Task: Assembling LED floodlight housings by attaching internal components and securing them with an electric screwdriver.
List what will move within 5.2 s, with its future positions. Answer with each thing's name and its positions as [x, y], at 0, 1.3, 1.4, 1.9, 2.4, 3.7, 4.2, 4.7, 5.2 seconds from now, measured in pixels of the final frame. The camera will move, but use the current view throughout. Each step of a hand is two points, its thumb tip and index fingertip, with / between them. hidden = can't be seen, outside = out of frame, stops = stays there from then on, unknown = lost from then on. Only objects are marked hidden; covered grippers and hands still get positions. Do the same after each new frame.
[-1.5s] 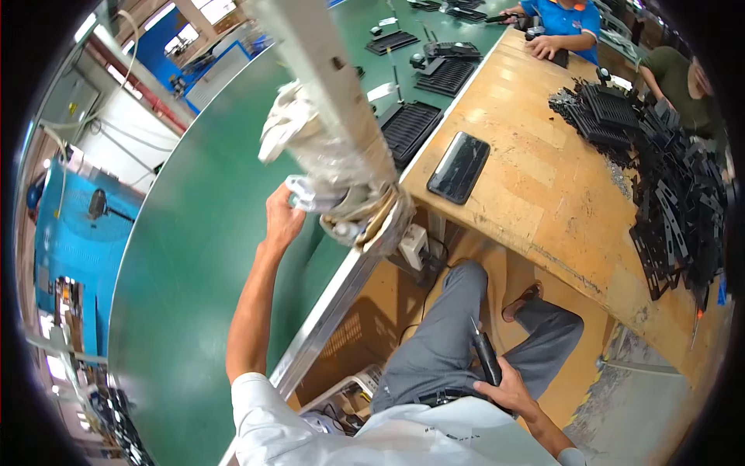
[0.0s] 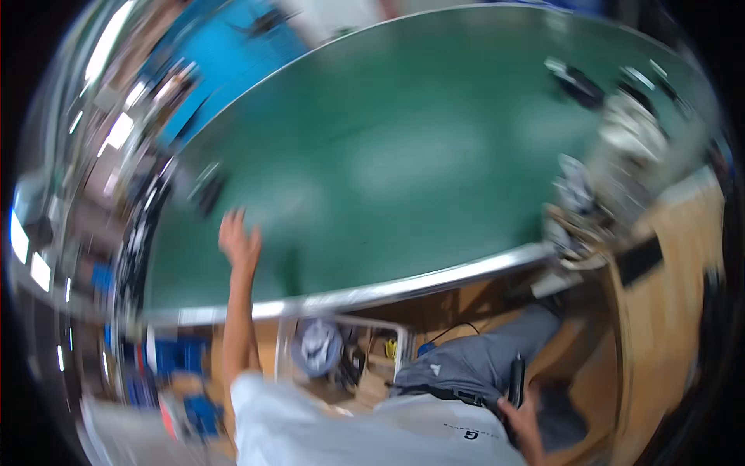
black electric screwdriver: [516, 382] [522, 395] [517, 384] [519, 380] [524, 383] [516, 429] [515, 424] [525, 429] [525, 429]
black floodlight housing with sensor: hidden hidden hidden hidden hidden [637, 158] [626, 144] [666, 284] [654, 360]
black floodlight housing with sensor: [580, 87] [521, 114] [488, 134] [199, 157] hidden hidden hidden hidden hidden
left hand: [253, 227]/[242, 209] [548, 149]/[537, 129] [526, 169]/[528, 137] [272, 196]/[260, 180] [379, 193]/[377, 183] [632, 145]/[617, 131] [620, 130]/[607, 122] [676, 261]/[674, 252] [640, 369]/[659, 343]
right hand: [498, 401]/[508, 393] [503, 404]/[514, 395] [504, 395]/[514, 383] [505, 388]/[513, 382] [510, 392]/[517, 385] [510, 426]/[512, 425] [512, 419]/[516, 417] [518, 427]/[517, 425] [521, 425]/[517, 427]

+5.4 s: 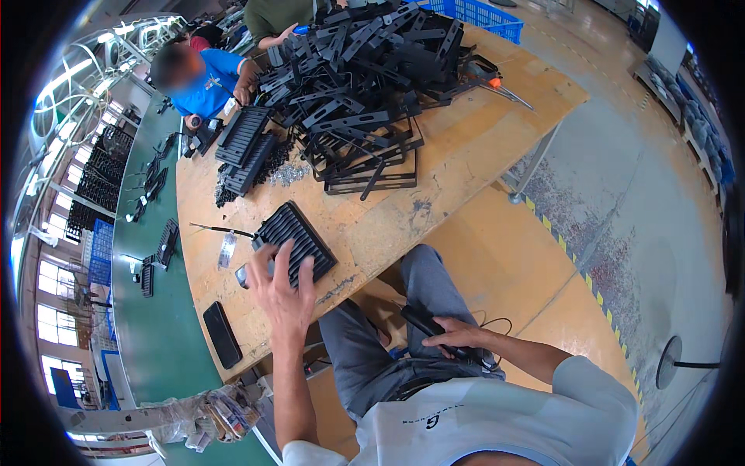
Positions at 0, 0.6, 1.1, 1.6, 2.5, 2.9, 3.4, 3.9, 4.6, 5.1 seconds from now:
black electric screwdriver: [431, 329] [432, 328] [432, 324] [435, 322] [425, 325] [426, 326] [424, 323] [425, 323] [407, 330] [376, 339]
black floodlight housing with sensor: [293, 246] [293, 246] [293, 246] [293, 246] [293, 246] [306, 262] stops
black U-shaped metal bracket: hidden hidden hidden hidden [313, 231] [330, 242] [322, 238] stops
small black screw: hidden hidden hidden hidden hidden hidden hidden hidden [292, 309] [311, 301]
left hand: [306, 261]/[287, 244] [345, 130]/[342, 107] [311, 104]/[317, 90] [240, 59]/[240, 60] [304, 242]/[313, 231] [335, 262]/[336, 245] [181, 265]/[189, 264] [226, 222]/[228, 220] [283, 312]/[286, 303] [299, 305]/[306, 296]
right hand: [422, 344]/[431, 337] [423, 341]/[429, 335] [424, 340]/[433, 334] [427, 336]/[431, 328] [415, 338]/[422, 329] [416, 338]/[423, 330] [418, 336]/[425, 329] [418, 337]/[425, 329] [411, 375]/[399, 328] [382, 379]/[375, 334]

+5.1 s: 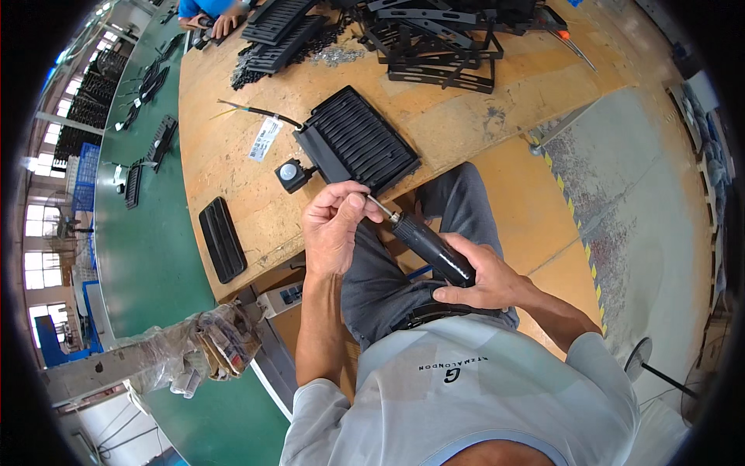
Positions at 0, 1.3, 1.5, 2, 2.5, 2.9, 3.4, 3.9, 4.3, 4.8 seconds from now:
black electric screwdriver: [433, 249] [439, 262] [441, 255] [437, 249] [451, 229] [455, 234] [458, 237] [463, 244] [450, 263] [437, 256]
small black screw: [364, 193] [385, 211] [392, 204] [394, 196] [410, 164] [414, 172] [418, 172] [418, 168] [397, 198] [381, 194]
left hand: [352, 195]/[359, 186] [385, 211]/[388, 208] [383, 199]/[388, 192] [386, 189]/[398, 186] [323, 68]/[322, 65] [331, 70]/[332, 73] [322, 49]/[322, 47] [328, 63]/[332, 56] [363, 183]/[358, 174] [363, 194]/[363, 187]
right hand: [437, 298]/[429, 244] [446, 313]/[430, 264] [440, 302]/[435, 246] [433, 297]/[434, 237] [444, 275]/[447, 219] [447, 278]/[454, 245] [448, 283]/[452, 237] [454, 289]/[454, 250] [445, 306]/[443, 266] [434, 299]/[430, 261]

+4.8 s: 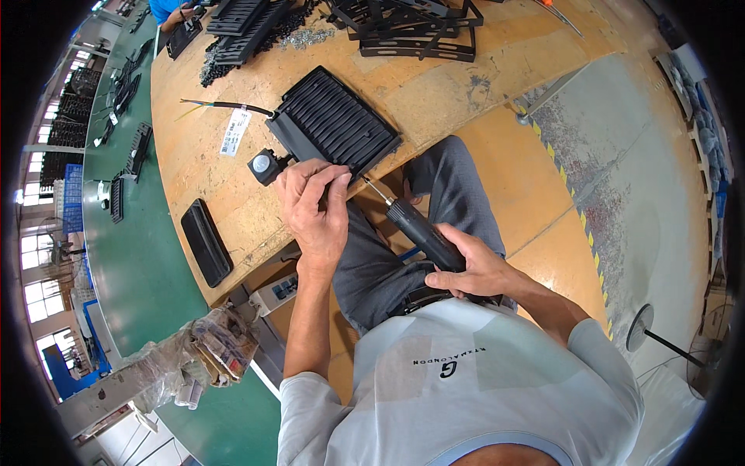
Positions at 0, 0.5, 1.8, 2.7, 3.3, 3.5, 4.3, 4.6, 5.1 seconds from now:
left hand: [343, 178]/[342, 171] [344, 178]/[339, 170] [346, 167]/[346, 164] [353, 184]/[350, 177] [352, 185]/[347, 177] [352, 186]/[346, 178] [326, 174]/[329, 150] [332, 179]/[338, 152] [333, 187]/[346, 160]
right hand: [428, 282]/[421, 242] [422, 279]/[413, 235] [425, 277]/[417, 236] [425, 282]/[409, 246] [419, 281]/[412, 250] [419, 283]/[410, 249] [417, 277]/[414, 251] [414, 281]/[410, 253] [411, 283]/[410, 254]

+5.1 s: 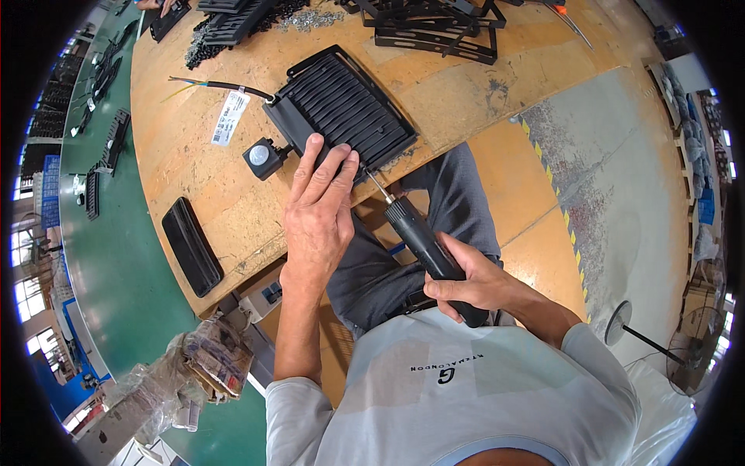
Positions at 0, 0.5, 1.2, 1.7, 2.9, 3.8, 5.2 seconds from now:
black electric screwdriver: [426, 246] [420, 231] [460, 238] [460, 244] [448, 239] [439, 239] [414, 265]
black floodlight housing with sensor: [339, 112] [337, 110] [263, 124] [331, 132] [326, 123] stops
black U-shaped metal bracket: [380, 90] [379, 85] [293, 144] [299, 173] [278, 156] stops
left hand: [338, 186]/[355, 157] [350, 175]/[354, 152] [278, 154]/[215, 118] [289, 177]/[346, 134] [200, 66]/[200, 65] [198, 80]/[196, 75] [321, 222]/[328, 210]
right hand: [425, 293]/[418, 259] [425, 280]/[420, 229] [458, 281]/[453, 242] [466, 283]/[449, 245] [447, 272]/[444, 249] [439, 276]/[438, 253] [430, 320]/[414, 261]

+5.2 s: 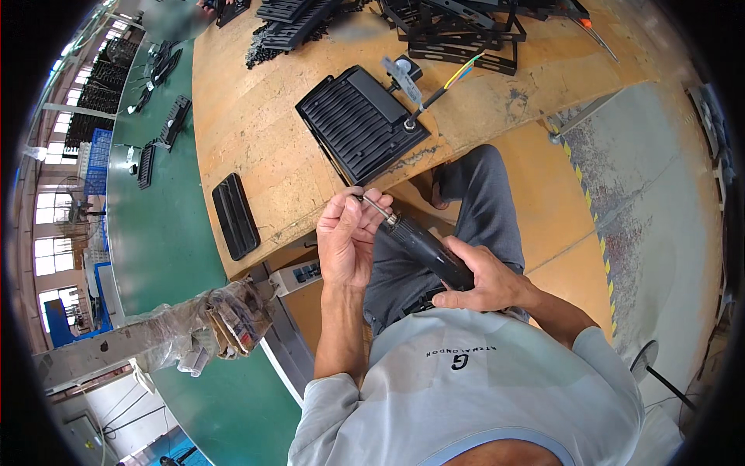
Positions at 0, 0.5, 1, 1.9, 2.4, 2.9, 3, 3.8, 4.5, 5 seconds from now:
black electric screwdriver: [430, 252] [435, 254] [438, 247] [429, 232] [432, 228] [453, 240] [455, 239] [456, 234] [445, 225] [442, 226]
black U-shaped metal bracket: [322, 148] [322, 148] [322, 148] [322, 148] [322, 148] [322, 148] [322, 148] [322, 148] [311, 124] [311, 123]
small black screw: [357, 197] [369, 197] [371, 188] [366, 171] [375, 161] [402, 177] [406, 175] [405, 171] [396, 165] [391, 160]
left hand: [349, 201]/[357, 192] [363, 197]/[369, 190] [369, 189]/[379, 183] [362, 175]/[375, 168] [351, 157]/[362, 142] [328, 48]/[325, 43] [331, 46]/[328, 43] [345, 98]/[345, 98] [376, 154]/[375, 149] [380, 153]/[381, 149]
right hand: [437, 305]/[431, 250] [447, 306]/[425, 260] [438, 297]/[437, 247] [425, 281]/[438, 234] [428, 280]/[437, 232] [445, 288]/[453, 246] [449, 283]/[458, 244] [451, 280]/[457, 245] [440, 272]/[444, 237] [437, 275]/[448, 243]

